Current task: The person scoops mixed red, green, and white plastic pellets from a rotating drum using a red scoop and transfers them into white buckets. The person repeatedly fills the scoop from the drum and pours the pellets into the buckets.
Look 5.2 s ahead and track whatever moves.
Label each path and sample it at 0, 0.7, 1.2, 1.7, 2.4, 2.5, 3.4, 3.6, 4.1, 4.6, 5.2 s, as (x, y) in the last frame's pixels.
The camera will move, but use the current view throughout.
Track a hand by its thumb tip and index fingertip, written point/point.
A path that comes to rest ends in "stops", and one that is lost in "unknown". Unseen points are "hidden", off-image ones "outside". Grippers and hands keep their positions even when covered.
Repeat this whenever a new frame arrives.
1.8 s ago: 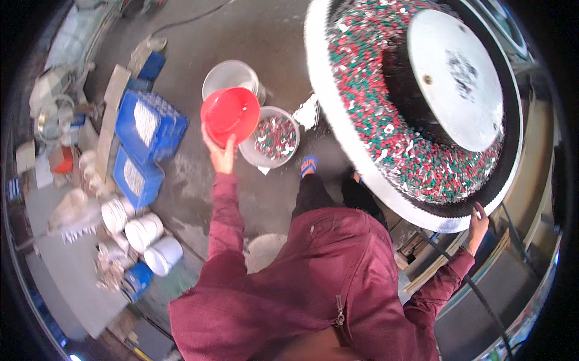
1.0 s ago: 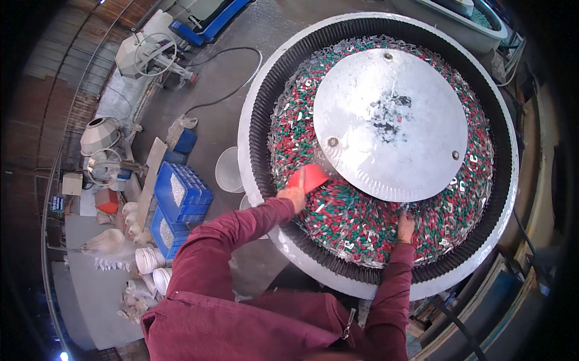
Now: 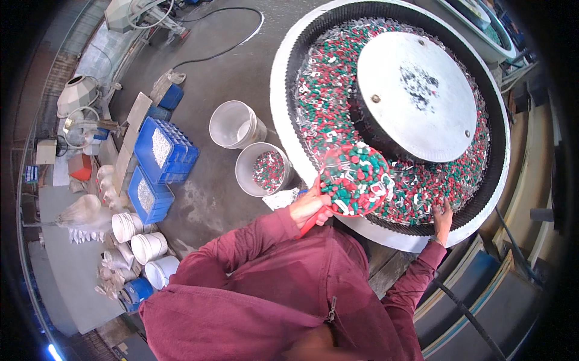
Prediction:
red plastic scoop: (354, 181) (212, 162) (228, 156) (265, 76) (343, 153) (357, 167) (326, 163) (253, 151) (224, 159) (219, 152) (327, 77)
left hand: (331, 202)/(334, 181) (209, 180)/(199, 165) (228, 179)/(230, 159) (252, 101)/(231, 66) (332, 169)/(329, 139) (348, 181)/(339, 155) (303, 186)/(312, 178) (240, 177)/(245, 176) (225, 183)/(219, 159) (225, 170)/(205, 154) (314, 86)/(327, 62)
right hand: (434, 207)/(446, 197) (418, 192)/(430, 182) (435, 217)/(444, 209) (434, 208)/(443, 201) (389, 170)/(388, 169) (384, 169)/(384, 168) (425, 201)/(429, 191) (418, 188)/(423, 177) (426, 200)/(433, 194) (442, 217)/(448, 210) (435, 182)/(441, 178)

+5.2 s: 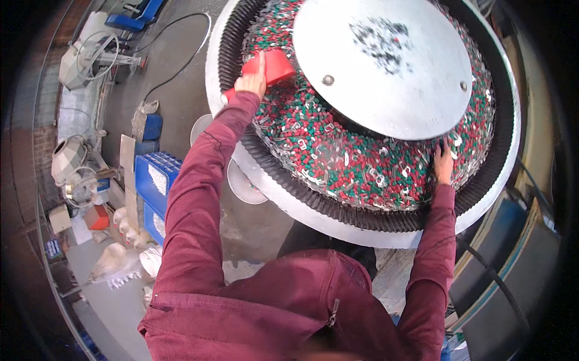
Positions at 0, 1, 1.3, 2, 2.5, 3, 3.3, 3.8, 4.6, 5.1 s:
red plastic scoop: (269, 69) (358, 182) (283, 190) (187, 201) (204, 184) (185, 133) (268, 66) (330, 149) (278, 171) (177, 185)
left hand: (259, 84)/(261, 53) (333, 205)/(334, 189) (264, 223)/(272, 212) (191, 218)/(175, 207) (214, 204)/(201, 190) (185, 158)/(154, 142) (256, 80)/(261, 52) (329, 168)/(313, 150) (265, 205)/(264, 204) (178, 209)/(175, 198)
right hand: (437, 146)/(443, 139) (438, 183)/(450, 163) (430, 177)/(443, 162) (427, 168)/(435, 158) (450, 186)/(457, 172) (446, 182)/(454, 169) (439, 145)/(444, 140) (379, 147)/(381, 149) (439, 175)/(445, 162) (435, 166)/(438, 155)

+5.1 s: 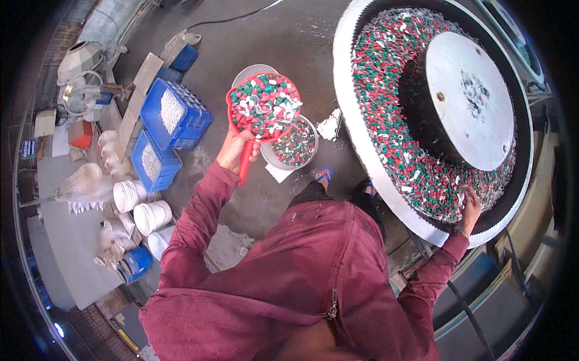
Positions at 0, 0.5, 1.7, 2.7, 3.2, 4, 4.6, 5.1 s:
red plastic scoop: (263, 108) (256, 121) (381, 127) (413, 148) (254, 64) (232, 76) (286, 11) (385, 55)
left hand: (254, 134)/(249, 122) (252, 147)/(256, 125) (374, 144)/(372, 112) (384, 158)/(392, 152) (243, 90)/(247, 92) (235, 97)/(236, 78) (273, 28)/(252, 4) (375, 60)/(390, 44)
right hand: (468, 194)/(470, 188) (485, 209)/(488, 202) (426, 162)/(420, 167) (451, 202)/(464, 193) (453, 194)/(462, 187) (458, 243)/(466, 237) (464, 218)/(472, 213) (444, 185)/(445, 189)

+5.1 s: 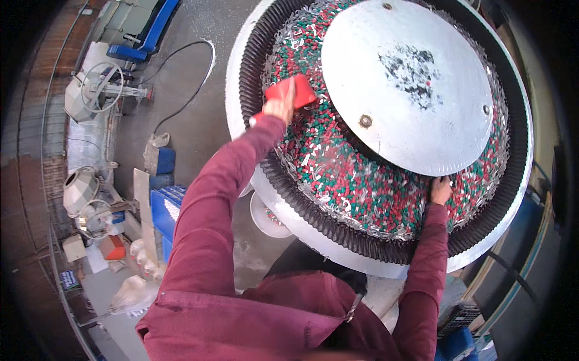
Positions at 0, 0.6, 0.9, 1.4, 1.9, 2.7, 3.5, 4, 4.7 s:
red plastic scoop: (290, 93) (370, 193) (357, 205) (197, 194) (171, 185) (157, 143) (323, 155) (372, 194) (178, 192)
left hand: (285, 106)/(287, 78) (349, 199)/(351, 183) (329, 227)/(339, 212) (199, 224)/(206, 223) (184, 197)/(160, 192) (163, 161)/(145, 156) (319, 178)/(311, 143) (347, 210)/(352, 198) (186, 219)/(188, 217)
right hand: (438, 175)/(442, 177) (396, 195)/(400, 189) (445, 219)/(467, 196) (436, 188)/(450, 165) (443, 211)/(456, 191) (457, 223)/(466, 212) (394, 173)/(395, 178) (428, 210)/(436, 190) (436, 186)/(447, 162)

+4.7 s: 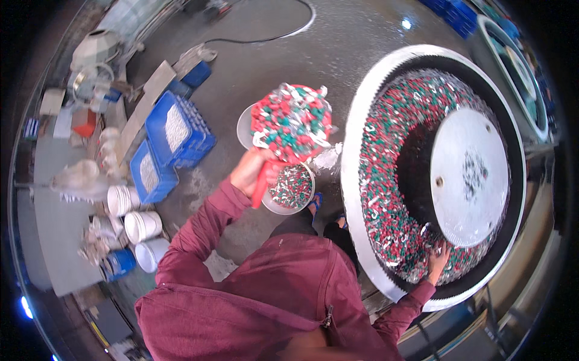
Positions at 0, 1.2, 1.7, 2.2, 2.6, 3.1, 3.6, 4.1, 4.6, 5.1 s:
red plastic scoop: (291, 125) (277, 62) (397, 111) (388, 200) (406, 236) (385, 197) (235, 109) (235, 111) (345, 62) (392, 139)
left hand: (279, 155)/(280, 154) (272, 83)/(252, 61) (387, 113)/(408, 105) (378, 213)/(380, 184) (386, 238)/(388, 235) (357, 215)/(363, 211) (231, 136)/(231, 131) (237, 130)/(239, 111) (323, 81)/(312, 42) (375, 144)/(398, 127)
right hand: (430, 250)/(446, 240) (423, 280)/(435, 272) (431, 247)/(432, 248) (411, 222)/(403, 222) (431, 264)/(434, 256) (433, 256)/(441, 249) (426, 250)/(432, 245) (429, 284)/(434, 281) (427, 269)/(439, 266) (422, 241)/(424, 241)

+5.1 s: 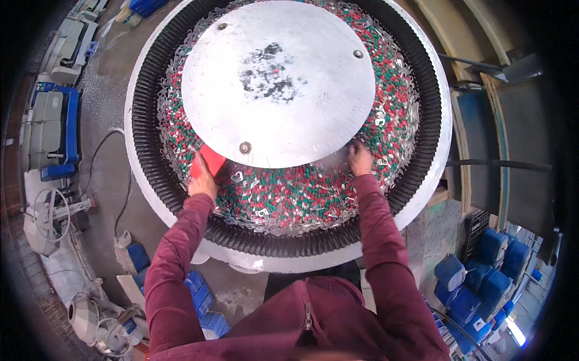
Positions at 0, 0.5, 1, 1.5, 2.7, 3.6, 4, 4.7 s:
red plastic scoop: (208, 162) (319, 197) (287, 237) (152, 291) (111, 200) (287, 193) (299, 208) (147, 286)
left hand: (208, 182)/(195, 154) (311, 208)/(314, 208) (274, 262)/(276, 248) (168, 307)/(169, 305) (121, 222)/(87, 218) (290, 207)/(274, 195) (285, 234)/(291, 230) (164, 304)/(166, 304)
right hand: (351, 148)/(355, 142) (303, 187)/(309, 167) (401, 170)/(402, 154) (339, 163)/(341, 144) (383, 161)/(386, 140) (329, 166)/(329, 168) (378, 169)/(384, 142) (352, 154)/(352, 130)

